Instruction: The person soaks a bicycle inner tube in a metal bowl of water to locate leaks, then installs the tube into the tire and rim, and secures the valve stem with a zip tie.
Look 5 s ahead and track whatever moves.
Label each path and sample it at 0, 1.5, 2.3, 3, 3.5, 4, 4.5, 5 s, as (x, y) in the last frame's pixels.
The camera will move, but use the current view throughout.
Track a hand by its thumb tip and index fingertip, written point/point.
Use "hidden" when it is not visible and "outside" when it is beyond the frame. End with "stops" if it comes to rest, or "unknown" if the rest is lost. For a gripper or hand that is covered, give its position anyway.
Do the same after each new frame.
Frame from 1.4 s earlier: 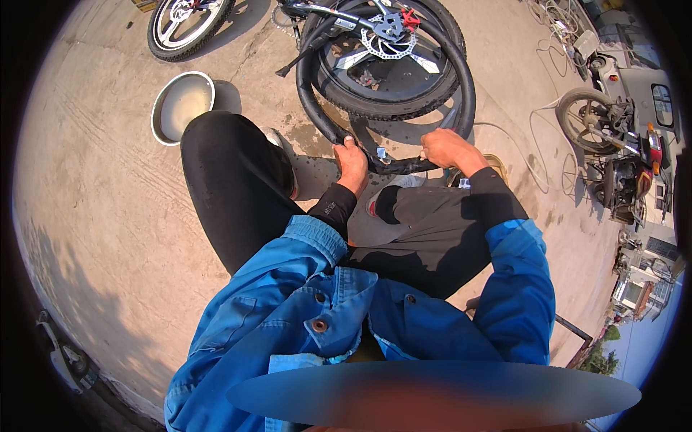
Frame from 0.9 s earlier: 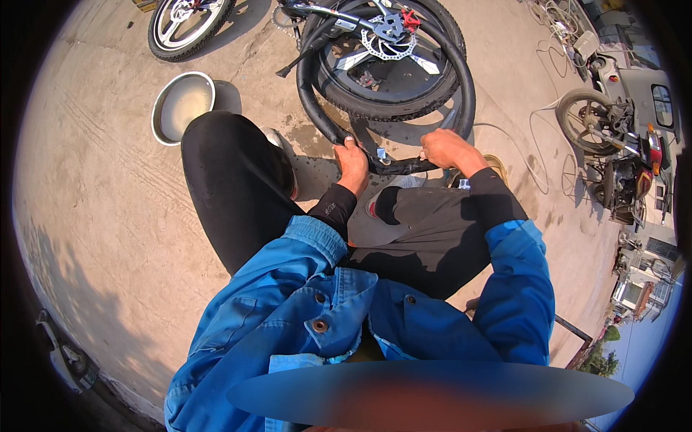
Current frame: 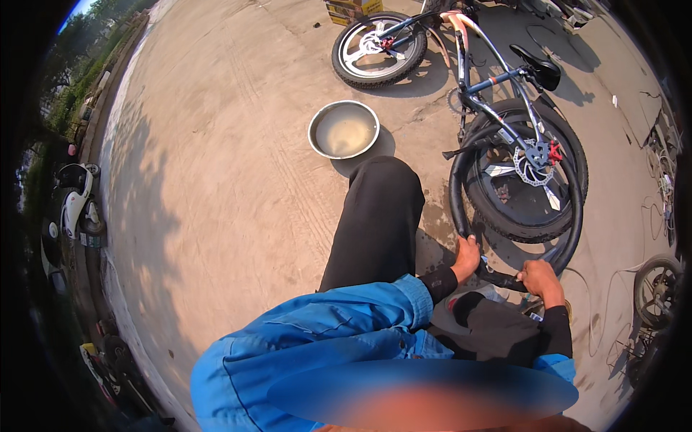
black rubber inner tube: (500, 279) (472, 258) (501, 237) (451, 175) (498, 256) (520, 259) (512, 274) (550, 218)
left hand: (471, 233)/(470, 238) (511, 293)/(518, 254) (488, 224)/(482, 226) (476, 221)/(471, 225) (485, 249)/(472, 248) (510, 243)/(504, 237) (502, 256)/(496, 259) (530, 225)/(525, 220)
right hand: (520, 275)/(526, 274) (516, 273)/(520, 268) (542, 362)/(542, 363) (492, 352)/(492, 352) (491, 349)/(490, 347) (550, 368)/(548, 366) (546, 249)/(556, 259) (584, 176)/(586, 173)

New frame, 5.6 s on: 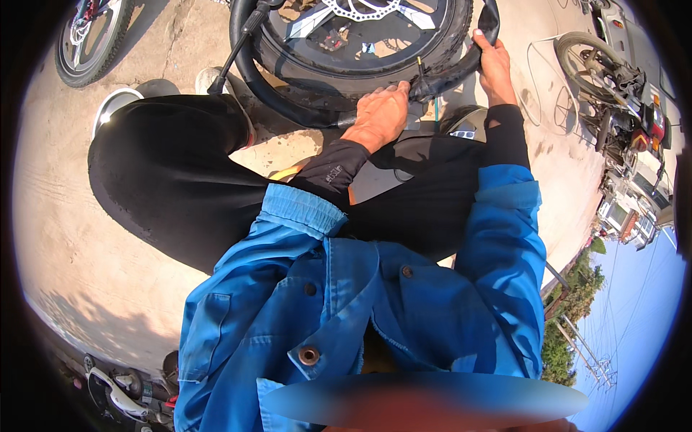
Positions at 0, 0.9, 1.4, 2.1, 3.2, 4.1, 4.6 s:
black rubber inner tube: (441, 82) outside (238, 32) (323, 30) (337, 57) (358, 71) (368, 75)
bicycle rear wheel with black tire: (362, 19) (362, 19) (358, 12) (361, 29) (357, 13) (358, 4) (360, 7)
left hand: (401, 103)/(401, 92) (446, 12)/outside (294, 68)/(282, 59) (295, 56)/(288, 56) (278, 66)/(263, 53) (281, 74)/(280, 59) (288, 78)/(290, 67)
right hand: (476, 30)/(475, 34) (532, 56)/(505, 34) (405, 55)/(432, 66) (408, 70)/(414, 66) (418, 60)/(433, 61) (424, 59)/(442, 61) (448, 38)/(460, 42)

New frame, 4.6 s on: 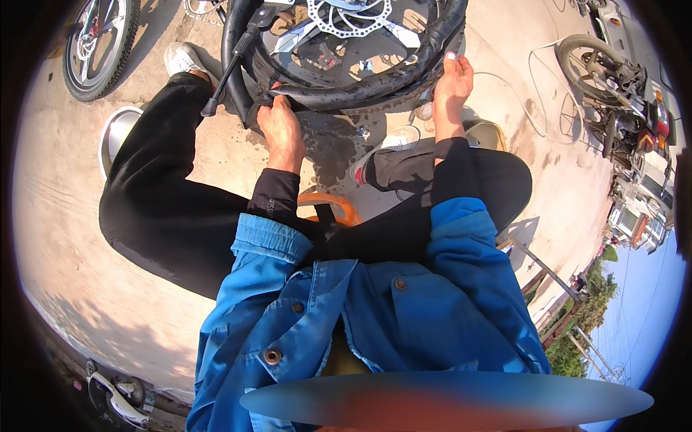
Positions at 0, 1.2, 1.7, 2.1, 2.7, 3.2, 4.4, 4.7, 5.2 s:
black rubber inner tube: (362, 93) (317, 121) (349, 96) (357, 76) (355, 80) (375, 90) (378, 100) stops
bicycle rear wheel with black tire: (351, 24) (353, 29) (353, 29) (351, 46) (356, 52) stops
left hand: (283, 98)/(286, 88) (271, 78)/(275, 88) (310, 99)/(318, 105) (304, 72)/(314, 78) (283, 80)/(305, 83) (327, 89)/(337, 103) (332, 103)/(338, 108) (331, 96)/(335, 103) (334, 97)/(338, 103)
right hand: (443, 50)/(456, 54) (370, 95)/(372, 101) (361, 93)/(362, 95) (345, 89)/(348, 87) (349, 96)/(358, 99) (348, 100)/(347, 105) (338, 99)/(341, 103) (343, 102)/(344, 101) (345, 104)/(340, 110)

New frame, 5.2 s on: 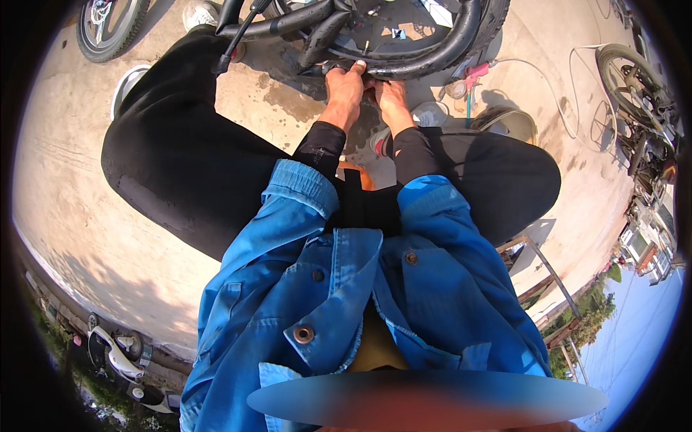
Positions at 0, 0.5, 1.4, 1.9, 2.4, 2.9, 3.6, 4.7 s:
black rubber inner tube: (411, 67) (438, 60) (439, 55) (445, 53) (459, 53) (420, 52) (465, 38) (469, 30)
bicycle rear wheel with black tire: (387, 16) (390, 1) outside outside (384, 3) outside outside outside
left hand: (360, 62)/(364, 68) (398, 73)/(390, 88) (399, 70)/(398, 52) (412, 55)/(406, 44) (429, 66)/(417, 44) (397, 83)/(398, 64) (412, 61)/(416, 41) (457, 58)/(444, 32)
right hand: (372, 70)/(367, 76) (408, 68)/(401, 78) (400, 66)/(398, 75) (415, 67)/(419, 85) (441, 63)/(436, 74) (443, 48)/(455, 51) (441, 48)/(484, 61) (483, 14)/(519, 4)

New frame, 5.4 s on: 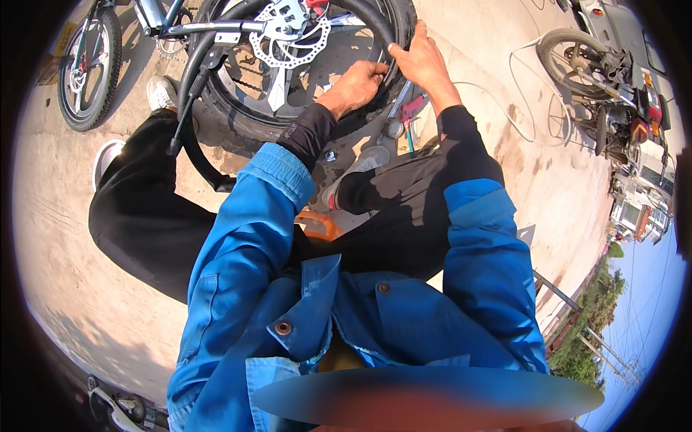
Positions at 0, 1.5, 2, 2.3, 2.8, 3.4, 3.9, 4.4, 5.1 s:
black rubber inner tube: (381, 30) (336, 151) (345, 108) (333, 83) (353, 101) (220, 143) (218, 139) (352, 139) (343, 102)
left hand: (380, 81)/(386, 69) (204, 98)/(205, 101) (313, 144)/(321, 118) (285, 100)/(299, 81) (314, 101)/(336, 86) (339, 101)/(347, 94) (369, 117)/(373, 82) (326, 165)/(323, 128) (296, 133)/(320, 101)
right hand: (391, 47)/(426, 23) (394, 68)/(401, 65) (372, 82)/(406, 69) (380, 83)/(402, 72) (382, 81)/(400, 74) (380, 83)/(405, 73) (387, 70)/(406, 64) (394, 43)/(422, 37) (371, 87)/(416, 74)

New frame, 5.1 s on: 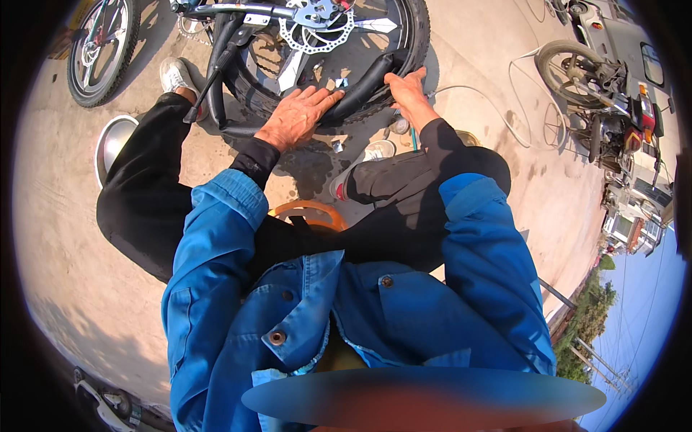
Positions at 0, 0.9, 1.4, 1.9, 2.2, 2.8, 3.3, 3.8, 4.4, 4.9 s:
black rubber inner tube: (359, 92) (225, 108) (358, 103) (350, 88) (245, 101) (266, 102) (335, 87) (337, 98) (266, 89) (359, 84)
left hand: (311, 118)/(337, 89) (335, 107)/(354, 100) (324, 129)/(330, 106) (311, 94)/(330, 79) (327, 99)/(344, 98) (344, 126)/(353, 82) (304, 91)/(316, 75) (314, 91)/(329, 85) (349, 118)/(359, 95) (319, 85)/(345, 62)
right hand: (385, 81)/(425, 73) (390, 76)/(429, 63) (393, 79)/(426, 74) (362, 93)/(410, 94) (374, 95)/(413, 91) (400, 71)/(431, 68) (357, 97)/(402, 99) (375, 95)/(390, 92) (379, 81)/(415, 81) (376, 87)/(413, 87)

